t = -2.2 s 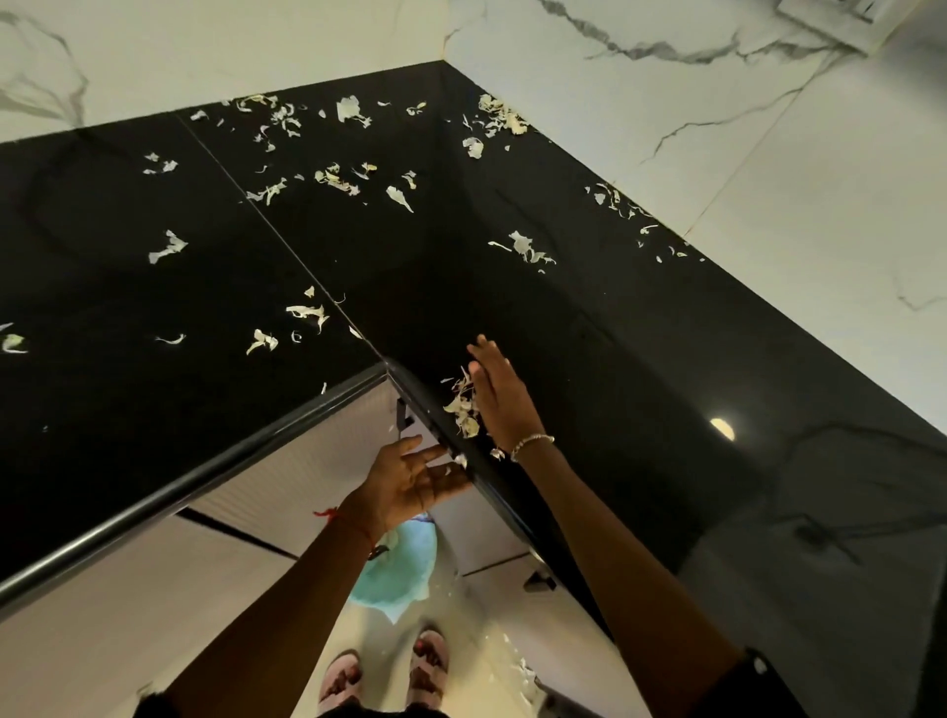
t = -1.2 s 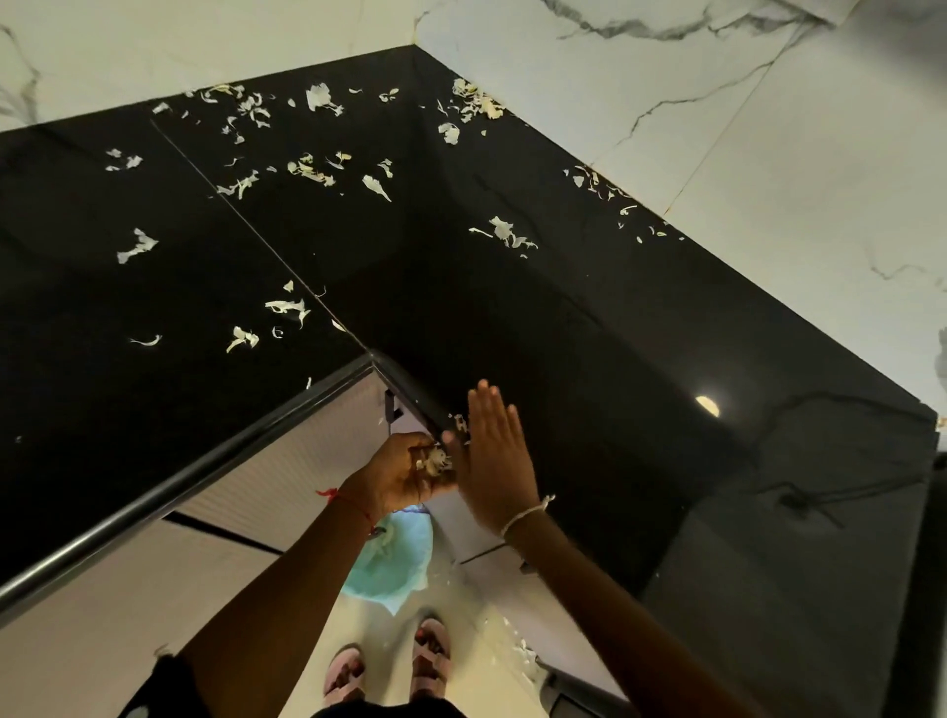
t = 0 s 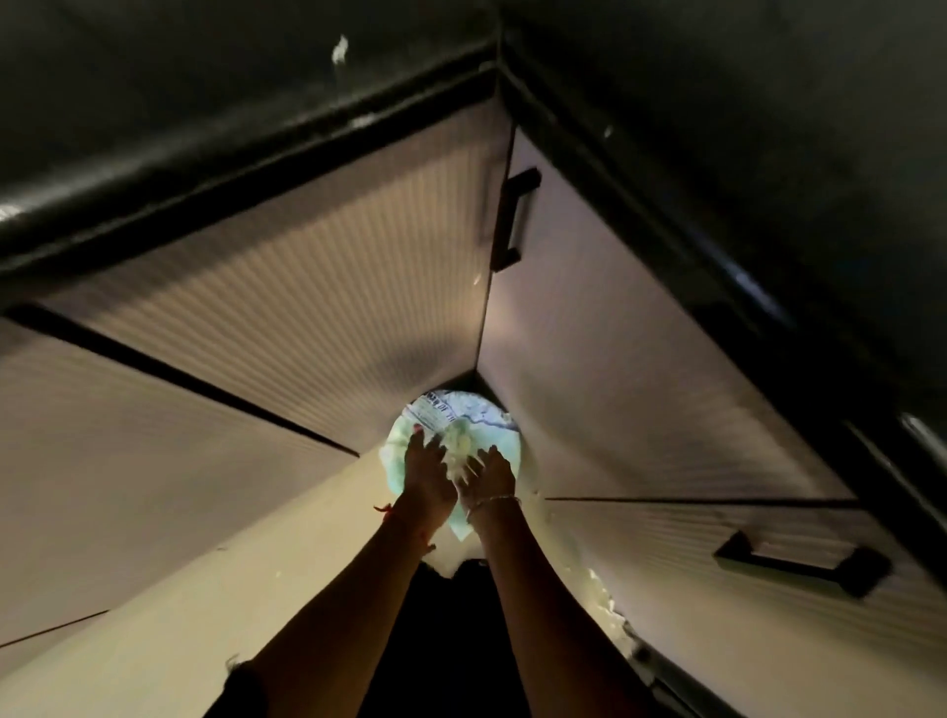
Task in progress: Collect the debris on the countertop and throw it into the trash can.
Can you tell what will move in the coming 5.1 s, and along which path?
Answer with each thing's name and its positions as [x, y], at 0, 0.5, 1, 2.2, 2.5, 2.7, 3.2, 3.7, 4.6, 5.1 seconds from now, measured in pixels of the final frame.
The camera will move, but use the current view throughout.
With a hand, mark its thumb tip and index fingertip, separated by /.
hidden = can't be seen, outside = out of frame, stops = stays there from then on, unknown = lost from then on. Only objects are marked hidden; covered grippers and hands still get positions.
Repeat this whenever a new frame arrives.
left hand: [429, 424]/[458, 424] [419, 430]/[432, 421] [433, 68]/[453, 57] outside outside outside outside outside stops
right hand: [486, 454]/[471, 439] [479, 432]/[470, 424] [476, 144]/[466, 185] outside outside outside outside outside outside outside

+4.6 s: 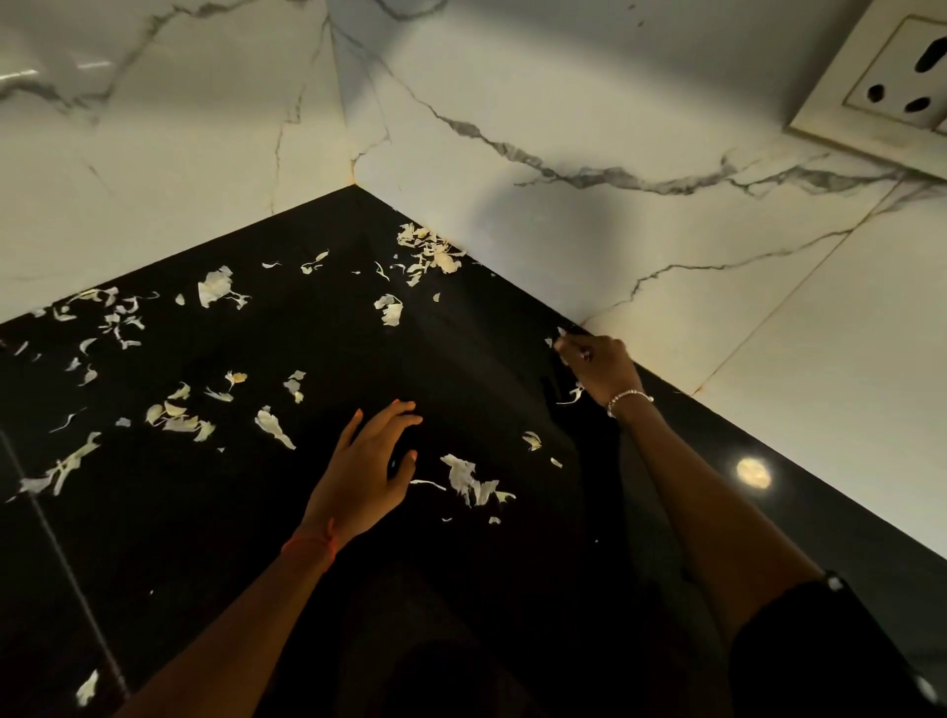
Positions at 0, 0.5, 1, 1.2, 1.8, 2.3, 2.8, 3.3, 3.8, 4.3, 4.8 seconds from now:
small bunch of white peel scraps: [469, 481] [469, 481] [490, 467] [492, 468] [455, 467] [431, 532] [426, 522] [397, 565] [412, 614] [341, 689] outside
left hand: [413, 446]/[422, 407] [412, 447]/[422, 408] [412, 447]/[421, 407] [410, 446]/[421, 409] [407, 438]/[421, 408] [388, 428]/[400, 405] [390, 436]/[404, 406] [383, 537]/[401, 497] [361, 635]/[382, 579] [265, 683]/[302, 627] outside
right hand: [560, 342]/[560, 334] [540, 355]/[539, 337] [510, 427]/[493, 402] [565, 432]/[597, 411] [425, 451]/[437, 410] [391, 506]/[375, 488] [407, 515]/[407, 470] [405, 563]/[407, 509] [422, 641]/[458, 567] [328, 675]/[325, 609] outside/[289, 700]

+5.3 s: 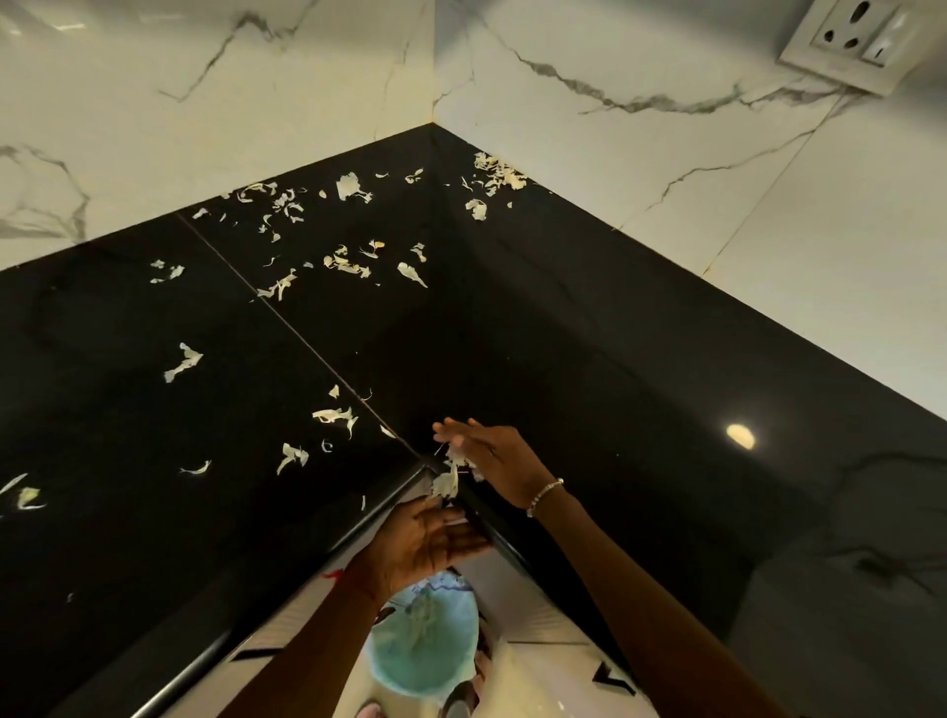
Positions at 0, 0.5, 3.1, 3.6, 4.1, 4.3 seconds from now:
small bunch of white peel scraps: [451, 471] [459, 475] [425, 609] hidden hidden hidden
left hand: [446, 498]/[487, 519] [442, 490]/[478, 500] [408, 618]/[417, 613] [423, 558]/[439, 557] [429, 388]/[447, 391] [440, 326]/[451, 332]
right hand: [458, 435]/[439, 428] [482, 430]/[466, 405] unknown

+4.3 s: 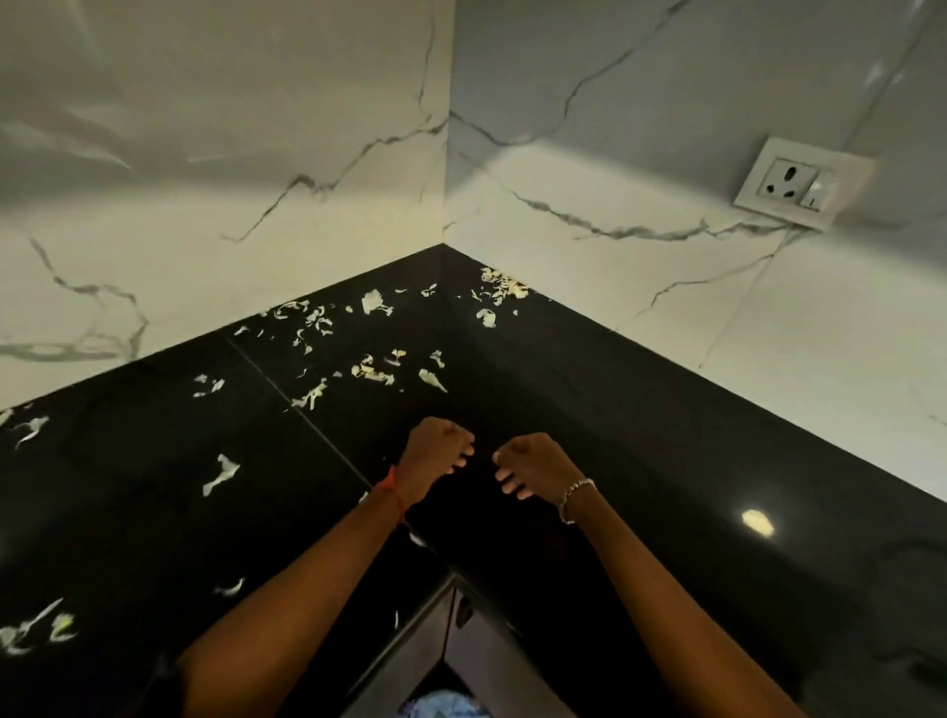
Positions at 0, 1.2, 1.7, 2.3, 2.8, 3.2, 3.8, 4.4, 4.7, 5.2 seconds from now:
large pile of white peel scraps: [502, 287] [502, 276] [502, 295] [504, 300] [510, 296] [509, 294] [500, 296] [493, 294] [488, 299] [465, 318]
left hand: [466, 433]/[475, 438] [501, 356]/[485, 332] stops
right hand: [493, 452]/[490, 464] [503, 292]/[504, 293] [489, 286]/[494, 275] [483, 269]/[490, 281] [521, 299]/[520, 289] [520, 294]/[521, 286] [492, 289]/[497, 278] [468, 275]/[467, 276] [473, 291]/[470, 284] [454, 315]/[451, 302]

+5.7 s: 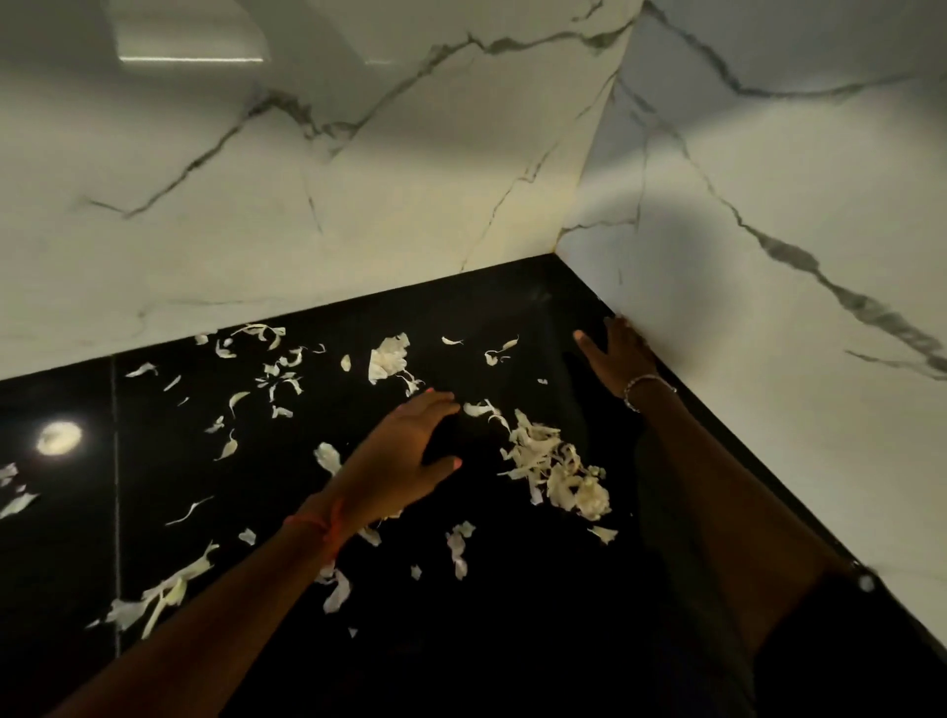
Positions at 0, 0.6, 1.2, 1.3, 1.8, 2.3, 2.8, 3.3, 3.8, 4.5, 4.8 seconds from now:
large pile of white peel scraps: [553, 465] [553, 465] [555, 492] [519, 491] [479, 529] [475, 543] stops
left hand: [463, 451]/[467, 399] [466, 457]/[454, 389] [457, 442]/[451, 382] [454, 439]/[452, 384] [446, 431]/[450, 387] [448, 437]/[449, 389] [373, 356]/[370, 310] [335, 355]/[344, 342] [280, 367]/[304, 348] [175, 353]/[182, 324] [264, 407]/[282, 374]
right hand: [577, 335]/[610, 316] [460, 347]/[467, 315] [567, 438]/[567, 409] [508, 481]/[524, 433] [458, 463]/[452, 438] [499, 422]/[525, 384] [497, 422]/[524, 384] [500, 422]/[526, 385] stops

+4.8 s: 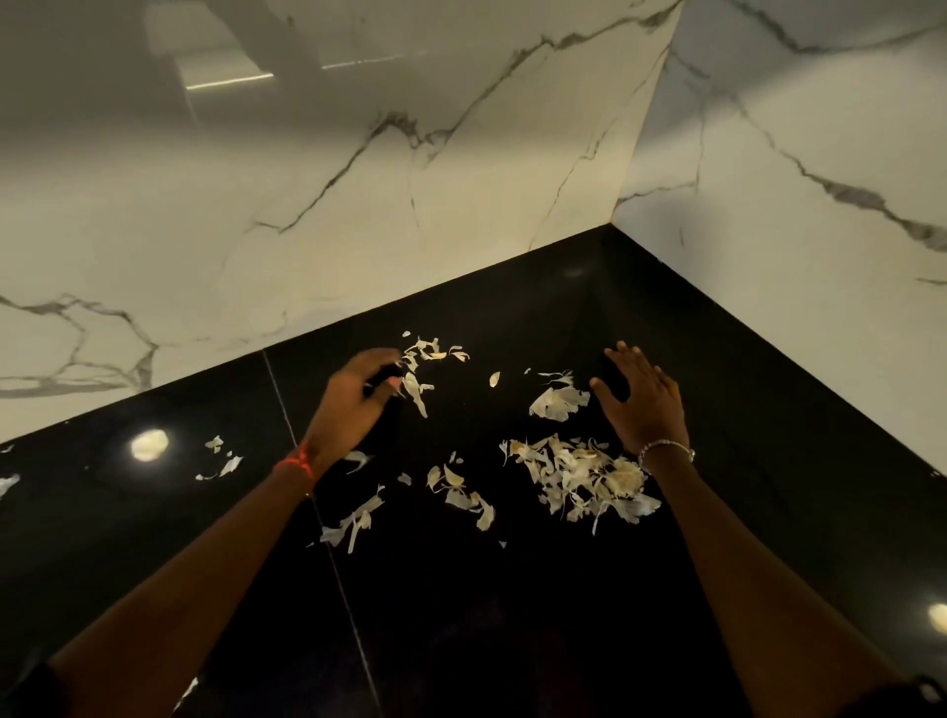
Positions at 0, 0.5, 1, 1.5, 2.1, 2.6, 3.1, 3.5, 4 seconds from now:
large pile of white peel scraps: [582, 478] [582, 478] [582, 478] [579, 469] [578, 468] [577, 468] [560, 462] [518, 496] [499, 519]
left hand: [394, 379]/[403, 351] [450, 363]/[459, 339] [522, 381]/[537, 364] [535, 399]/[552, 388] [508, 388]/[522, 369] [509, 428]/[533, 418] [409, 518]/[430, 482] [409, 533]/[405, 472] [407, 532]/[393, 473]
right hand: [595, 376]/[607, 344] [595, 376]/[608, 343] [597, 375]/[609, 344] [608, 370]/[610, 346] [600, 375]/[610, 346] [601, 375]/[610, 347] [599, 434]/[583, 389] [547, 472]/[559, 437] [450, 454]/[465, 410]

